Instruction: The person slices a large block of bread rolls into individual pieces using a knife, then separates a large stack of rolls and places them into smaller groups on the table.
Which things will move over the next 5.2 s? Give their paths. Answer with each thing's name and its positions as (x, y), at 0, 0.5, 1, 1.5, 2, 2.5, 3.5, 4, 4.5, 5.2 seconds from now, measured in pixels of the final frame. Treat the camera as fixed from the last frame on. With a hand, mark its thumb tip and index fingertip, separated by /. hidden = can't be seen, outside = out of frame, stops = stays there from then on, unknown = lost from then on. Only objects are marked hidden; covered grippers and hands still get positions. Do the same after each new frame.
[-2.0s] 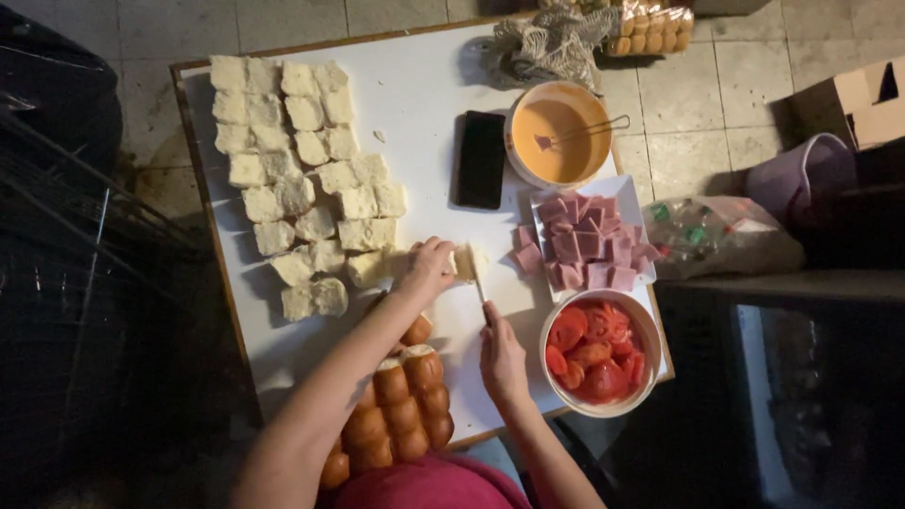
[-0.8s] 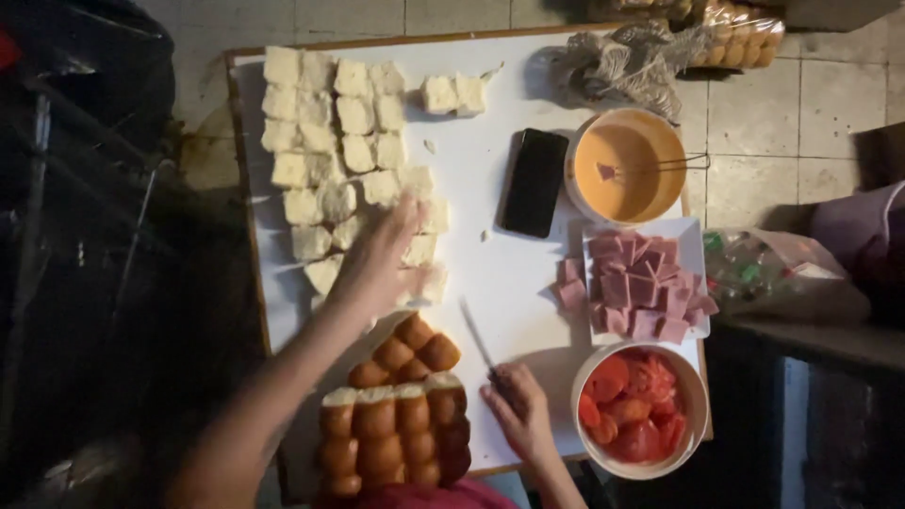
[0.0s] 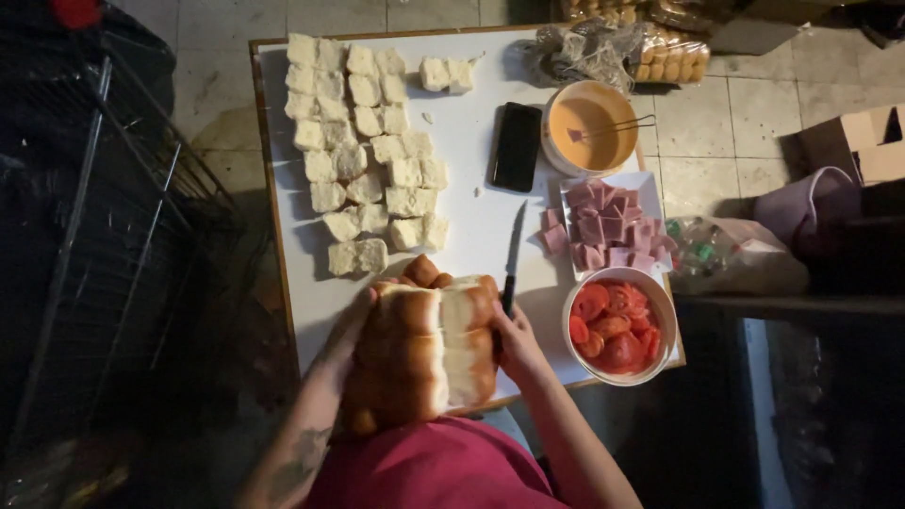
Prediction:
knife with black handle: (513, 262) (521, 267) (478, 255) (465, 307) (492, 254) (520, 197) (478, 143) (486, 141) (526, 124) (490, 222)
large block of bread rolls: (417, 351) (390, 327) (432, 321) (392, 348) (388, 387) stops
block of six bread rolls: (474, 339) (507, 310) stops
bread roll: hidden hidden hidden hidden hidden (470, 223) (463, 134) (467, 112) (443, 90) (443, 90)
bread roll: hidden hidden hidden hidden hidden (507, 239) (499, 230) (495, 226) (495, 226) (476, 220)
left hand: (379, 289)/(374, 272) (352, 263)/(343, 273) (439, 323)/(402, 292) (418, 367)/(401, 324) (444, 253)/(433, 250) (481, 201)/(463, 191) (460, 154)/(459, 128) (458, 125)/(461, 102) (478, 175)/(475, 143) (472, 240)/(471, 214)
right hand: (496, 298)/(489, 304) (514, 304)/(531, 302) (461, 297)/(460, 270) (456, 342)/(465, 316) (515, 226)/(518, 221) (495, 262)/(503, 223) (486, 184)/(483, 154) (497, 179)/(493, 159) (525, 168)/(530, 138) (501, 279)/(503, 249)

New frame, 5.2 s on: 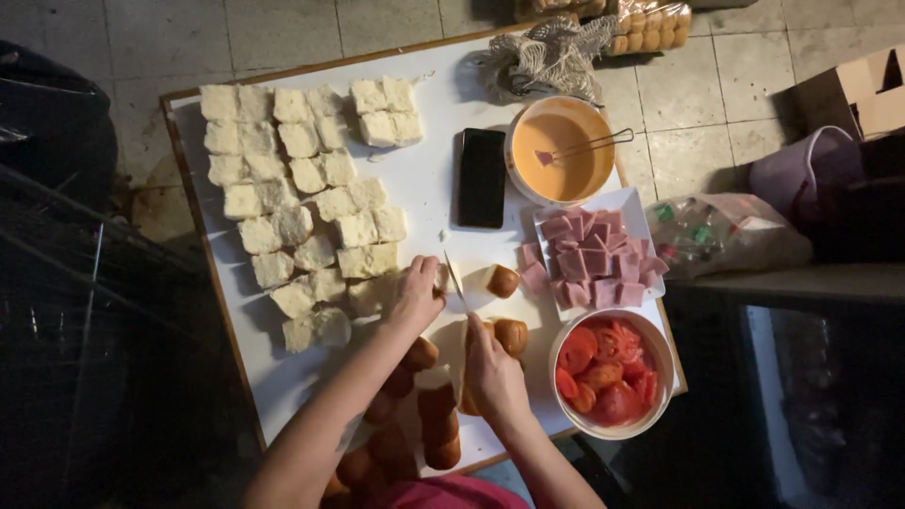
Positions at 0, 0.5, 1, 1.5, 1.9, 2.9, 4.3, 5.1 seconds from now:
knife with black handle: (457, 286) (459, 306) (432, 194) (487, 204) (520, 281) (467, 261) (516, 340) (502, 295)
block of six bread rolls: (498, 353) (498, 353) (498, 353) (498, 353) (498, 353) (498, 353) (485, 396) (490, 388)
bread roll: (443, 280) (449, 281) (417, 164) (411, 162) stops
bread roll: (502, 281) (502, 281) (502, 281) (502, 281) (473, 255) (448, 224) (430, 194) (430, 194)
bread roll: hidden hidden hidden hidden hidden hidden (453, 325) (442, 283)
bread roll: hidden hidden hidden hidden hidden hidden (485, 312) (485, 338)
left hand: (442, 297)/(438, 269) (442, 293)/(441, 271) (407, 183)/(415, 157) (411, 200)/(414, 171) (470, 273)/(468, 256) (435, 238)/(444, 213) (459, 312)/(457, 294) (453, 295)/(437, 277)
right hand: (476, 351)/(475, 315) (472, 370)/(465, 313) (453, 244)/(448, 215) (502, 253)/(497, 219) (526, 336)/(528, 294) (489, 308)/(481, 281) (508, 382)/(520, 355) (515, 344)/(520, 322)

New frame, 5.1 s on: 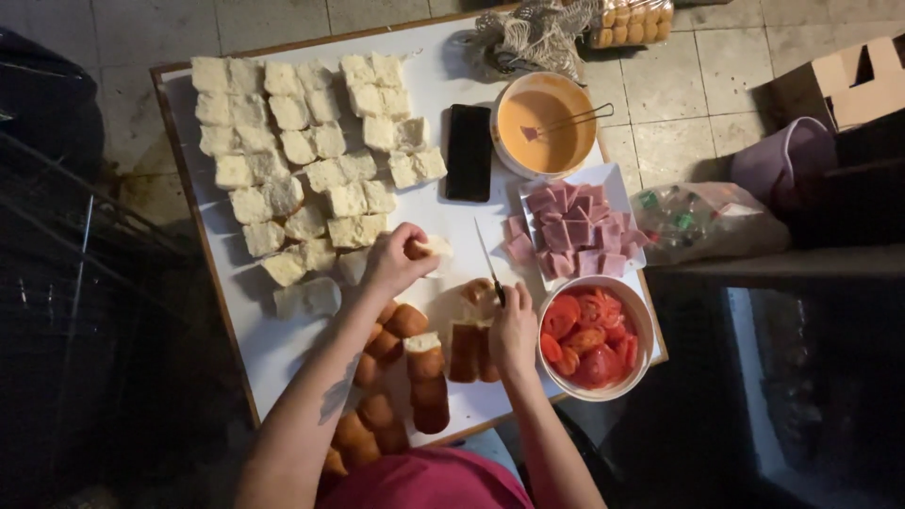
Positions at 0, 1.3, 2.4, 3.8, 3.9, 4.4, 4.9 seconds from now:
knife with black handle: (488, 263) (461, 247) (448, 269) (418, 367) (412, 370) (400, 382) (404, 386)
small cluster of bread rolls: (389, 339) (389, 339) (389, 339) (369, 349) (344, 375) (311, 393) (311, 393)
strip of bread rolls: (427, 385) (427, 385) (427, 385) (435, 411) (427, 409) (414, 418) (418, 463)
bread roll: (430, 252) (437, 214) (429, 216) stops
bread roll: (479, 294) (479, 294) (442, 267) (453, 260) stops
bread roll: hidden hidden hidden (346, 400) (322, 441) (302, 508) (337, 479)
left hand: (440, 261)/(424, 244) (421, 231)/(417, 219) (443, 274)/(444, 260) (361, 407)/(344, 351) (337, 446)/(330, 391) outside/(305, 463) (364, 492)/(351, 444)
right hand: (501, 310)/(505, 289) (473, 283)/(473, 257) (457, 325)/(461, 278) (422, 420)/(443, 386) (416, 423)/(435, 387) (405, 433)/(421, 398) (383, 413)/(387, 407)

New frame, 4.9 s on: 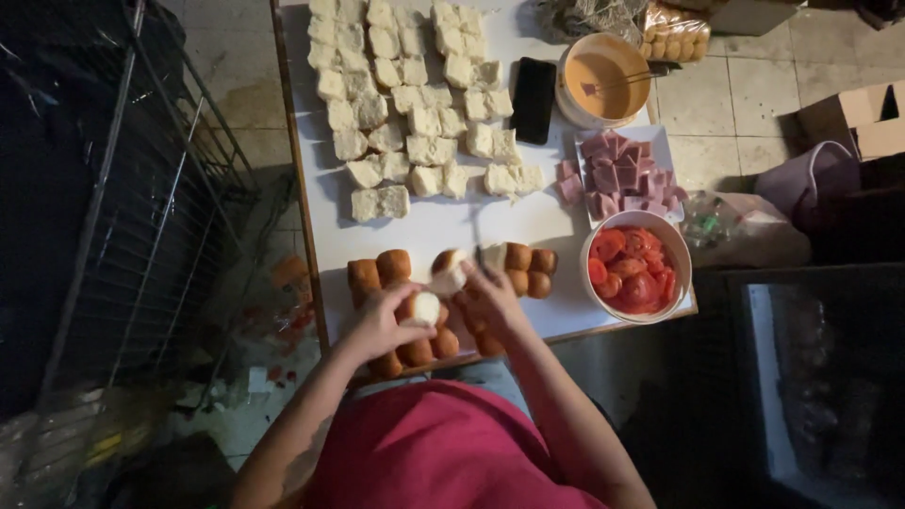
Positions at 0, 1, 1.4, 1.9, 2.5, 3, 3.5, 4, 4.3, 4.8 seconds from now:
knife with black handle: (478, 247) (455, 243) (456, 244) (476, 224) (509, 246) (487, 240) (506, 247) (567, 220) (554, 244) (512, 251)
block of six bread rolls: (527, 270) (527, 270) (527, 270) (527, 270) (527, 270) (527, 270) (527, 270) (527, 270) (526, 269) (481, 283)
strip of bread rolls: (481, 322) hidden hidden (480, 308) (480, 308) (480, 308) (480, 308) (480, 308) (485, 316) (417, 305)
bread roll: (419, 308) (442, 227) (443, 227) (444, 212) stops
bread roll: (450, 270) (475, 242) (475, 242) (475, 242) (484, 235) (484, 238) (494, 223) (530, 206) stops
left hand: (434, 334)/(427, 293) (447, 238)/(442, 221) (442, 236)/(440, 221) (444, 223)/(437, 216) (474, 252)/(482, 228) (475, 253)/(481, 235) (484, 235)/(490, 209) (510, 230)/(515, 223) (459, 308)/(485, 297) (409, 329)/(427, 273)
right hand: (459, 266)/(458, 270) (447, 295)/(459, 246) (436, 294)/(452, 249) (493, 265)/(487, 238) (523, 299)/(521, 262) (490, 292)/(497, 251) (518, 297)/(518, 263) (559, 268)/(575, 239) (524, 277)/(558, 264) (493, 291)/(510, 277)

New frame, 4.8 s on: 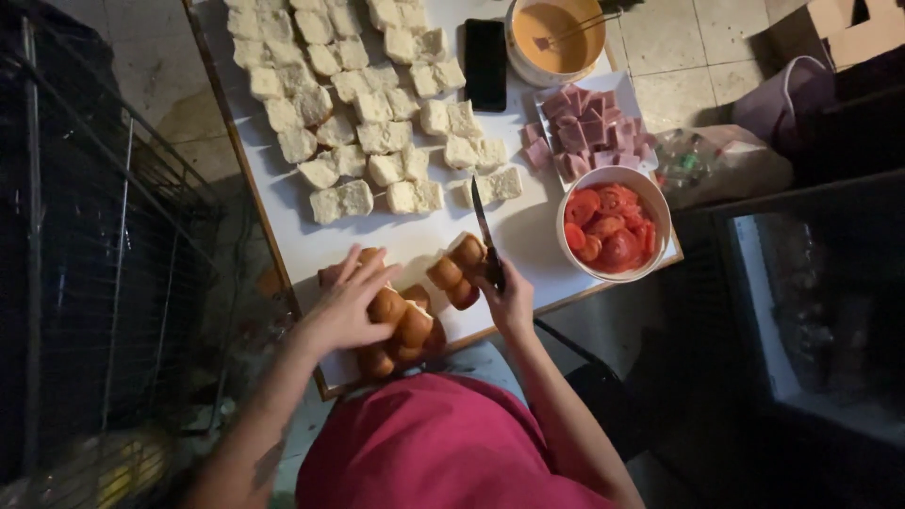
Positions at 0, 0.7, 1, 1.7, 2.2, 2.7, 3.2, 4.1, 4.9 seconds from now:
knife with black handle: (485, 233) (539, 230) (518, 246) (488, 249) (464, 273) (464, 278) (472, 247) (490, 261) (540, 227)
bread roll: hidden hidden (468, 255) (457, 240) (451, 249) (451, 252) (433, 225) (423, 229) (423, 229)
bread roll: hidden hidden (497, 268) (497, 247) (497, 247) (497, 247) (497, 247) (480, 244) hidden
bread roll: hidden (524, 236) (533, 227) (533, 227) (533, 227) (533, 227) (533, 227) (533, 227) (533, 219)
left hand: (389, 332)/(399, 272) (473, 273)/(458, 219) (485, 262)/(469, 252) (464, 249)/(454, 224) (442, 262)/(439, 247) (441, 249)/(444, 254) (406, 237)/(410, 221) (477, 259)/(473, 242) (517, 240)/(533, 225)
right hand: (472, 277)/(487, 260) (526, 273)/(545, 244) (488, 283)/(504, 247) (495, 294)/(501, 258) (486, 323)/(477, 288) (487, 327)/(475, 291) (487, 295)/(481, 267) (502, 303)/(495, 268) (529, 266)/(547, 243)

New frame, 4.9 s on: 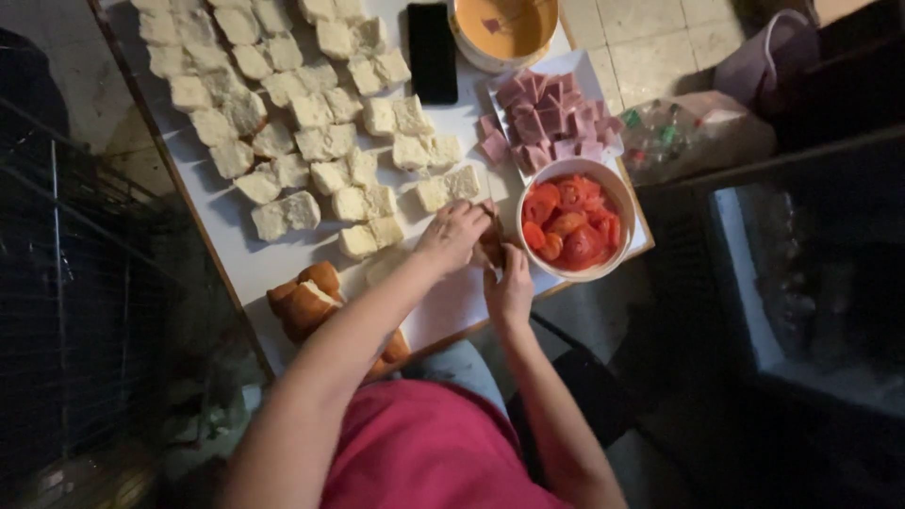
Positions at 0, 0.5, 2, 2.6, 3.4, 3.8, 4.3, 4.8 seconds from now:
knife with black handle: (495, 226) (485, 205) (497, 207) (501, 239) (498, 287) (501, 264) (413, 274) (508, 297)
strip of bread rolls: (322, 314) (322, 314) (322, 314) (322, 314) (322, 314) (322, 314) (388, 337) (432, 294)
bread roll: (485, 219) (436, 234) (445, 222) (447, 215) stops
bread roll: (491, 249) (483, 231) (486, 213) (471, 259) (470, 264) (470, 250) stops
left hand: (472, 241)/(487, 224) (443, 245)/(434, 218) (429, 242)/(428, 229) (472, 280)/(464, 245) (471, 274)/(469, 252) (451, 283)/(438, 270) (395, 373)/(394, 321) (444, 301)/(420, 270)
right hand: (487, 267)/(503, 243) (480, 232)/(493, 231) (495, 247)/(504, 206) (490, 273)/(501, 258) (521, 329)/(516, 308) (531, 305)/(526, 280) (423, 334)/(427, 280) (501, 303)/(511, 300)

